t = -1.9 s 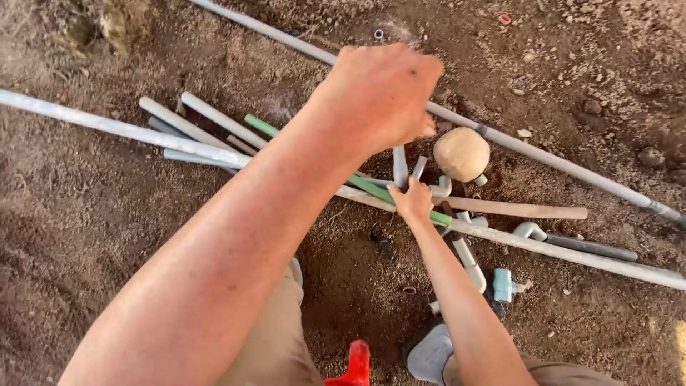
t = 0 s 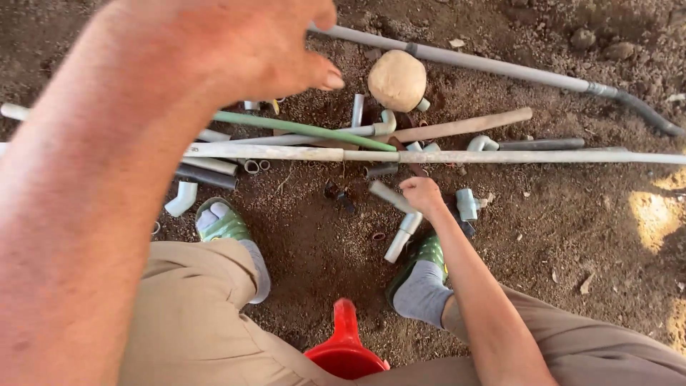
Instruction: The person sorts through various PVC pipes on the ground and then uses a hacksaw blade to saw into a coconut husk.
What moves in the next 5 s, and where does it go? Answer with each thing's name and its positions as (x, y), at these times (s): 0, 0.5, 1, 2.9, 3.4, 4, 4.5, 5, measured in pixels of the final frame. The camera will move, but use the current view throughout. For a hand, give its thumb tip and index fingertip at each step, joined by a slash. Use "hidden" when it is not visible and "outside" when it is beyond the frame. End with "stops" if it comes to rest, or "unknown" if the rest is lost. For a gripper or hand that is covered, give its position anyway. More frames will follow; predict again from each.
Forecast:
green pipe: (305, 129) (305, 129) (305, 129) (305, 129) (305, 129) (305, 129) (305, 129) (294, 110)
hacksaw blade: hidden (420, 185) (416, 185) hidden (392, 109) (363, 117) (372, 123) (430, 118)
white L-shaped pipe piece: (408, 218) (388, 207) stops
long grey pipe with elbow end: (268, 140) (268, 140) (268, 140) (268, 140) (268, 140) (284, 111) (287, 125) (280, 125)
left hand: (334, 86)/(324, 34) (349, 100)/(318, 60) (351, 112)/(323, 61) (634, 127)/(599, 110) (428, 36)/(413, 32) unknown
right hand: (405, 191)/(396, 187) (434, 215)/(444, 206) (444, 216)/(439, 200) (532, 195)/(519, 188) (431, 132)/(422, 120) (395, 139)/(385, 128) (404, 157)/(399, 149) (425, 135)/(430, 129)

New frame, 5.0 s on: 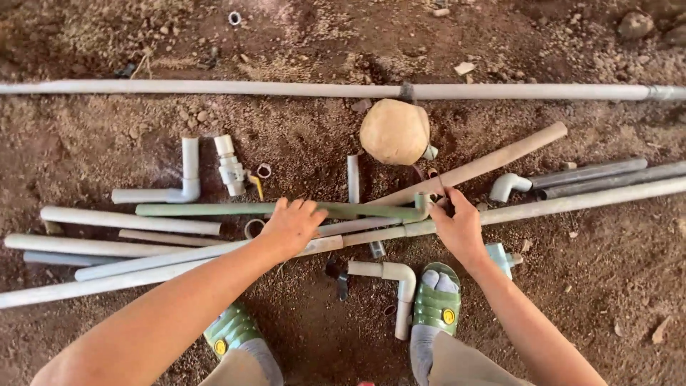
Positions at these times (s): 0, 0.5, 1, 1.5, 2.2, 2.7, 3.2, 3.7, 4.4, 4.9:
green pipe: (277, 208) (286, 209) (272, 184) (273, 177) (280, 192) (275, 195) (235, 180) (252, 144) (261, 160) (262, 162)
hacksaw blade: (438, 182) (454, 173) (474, 155) (461, 157) (438, 102) (415, 107) (442, 123) (428, 143) (416, 158) (411, 162)
left hand: (318, 234)/(321, 217) (376, 227)/(377, 209) (381, 144)/(382, 129) (385, 136)/(384, 117) (399, 148)/(384, 113) (384, 157)/(371, 117) (382, 166)/(374, 119) (380, 145)/(368, 113) (385, 143)/(371, 139) (381, 137)/(372, 134)
right hand: (433, 207)/(441, 191) (454, 222)/(453, 202) (472, 220)/(467, 203) (461, 216)/(465, 188) (438, 163)/(435, 155) (412, 152)/(417, 131) (437, 178)/(434, 170) (440, 212)/(442, 195) (439, 220)/(435, 201) (432, 218)/(429, 199)

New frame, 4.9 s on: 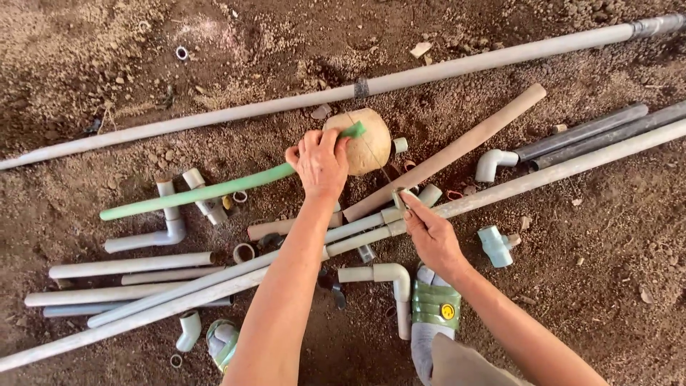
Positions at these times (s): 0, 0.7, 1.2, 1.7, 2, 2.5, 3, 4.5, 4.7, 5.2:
hacksaw blade: (377, 161) (374, 159) (353, 126) (350, 122) (365, 149) (344, 116) (374, 158) (384, 151) (378, 154) (377, 160)
right hand: (408, 216)/(403, 196) (402, 211)/(398, 190) (381, 187)/(380, 162) (377, 175)/(377, 150) (384, 195)/(381, 167) (373, 173)/(375, 145) (395, 208)/(390, 179) (405, 191)/(398, 171) (404, 198)/(397, 181) (405, 204)/(398, 187)

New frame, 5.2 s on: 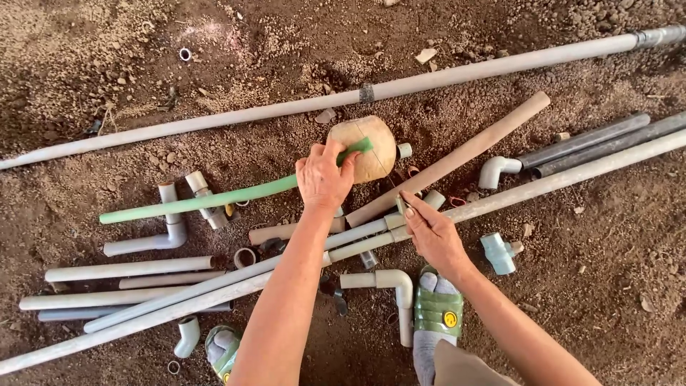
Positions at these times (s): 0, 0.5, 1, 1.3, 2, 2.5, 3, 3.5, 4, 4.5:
hacksaw blade: (382, 166) (378, 165) (361, 141) (373, 157) (374, 155) (377, 169) (374, 167) (354, 133) (372, 160) (374, 152)
right hand: (409, 210)/(403, 193) (411, 222)/(407, 204) (383, 184)/(381, 162) (401, 215)/(399, 192) (398, 205)/(396, 182) (397, 220)/(395, 194) (394, 214)/(393, 187) (384, 191)/(384, 165) (394, 210)/(392, 184) (413, 224)/(413, 205)

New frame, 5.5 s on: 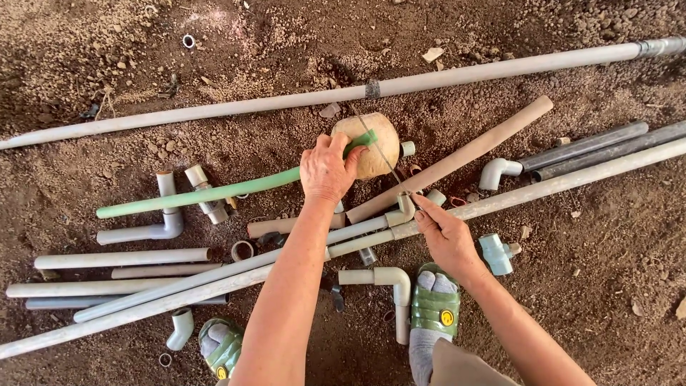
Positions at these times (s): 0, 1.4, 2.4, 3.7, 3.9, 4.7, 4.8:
hacksaw blade: (379, 150) (383, 165) (385, 168) (384, 170) (357, 127) (361, 131) (374, 160)
left hand: (365, 148)/(347, 148) (361, 150)/(345, 153) (337, 174)/(336, 157) (333, 158)/(332, 165) stops
right hand: (418, 215)/(413, 194) (411, 215)/(403, 196) (417, 223)/(412, 202) (408, 214)/(403, 190) (390, 184)/(386, 159) (384, 182)/(381, 158) (391, 197)/(389, 173)

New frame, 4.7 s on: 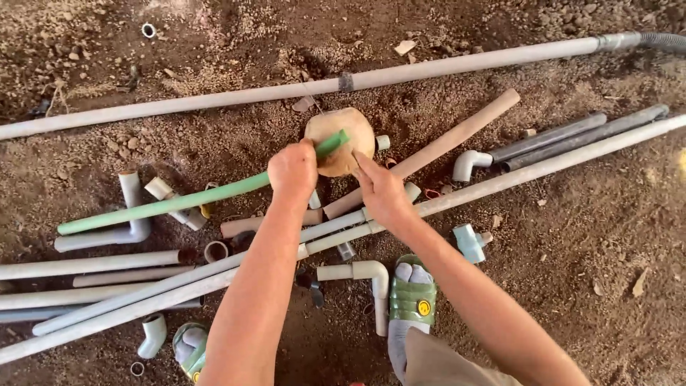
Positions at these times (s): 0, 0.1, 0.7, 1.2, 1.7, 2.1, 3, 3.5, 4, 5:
hacksaw blade: (336, 129) (350, 157) (339, 141) (334, 128) (353, 156) (362, 165) (364, 174) (337, 132) (347, 149) (347, 154)
right hand: (360, 179)/(357, 155) (368, 193)/(365, 169) (363, 189)/(361, 164) (360, 176)/(358, 152) (373, 203)/(370, 178) (384, 210)/(379, 186) (395, 219)/(388, 201) (367, 180)/(362, 161) (378, 198)/(375, 177) (368, 201)/(366, 177)

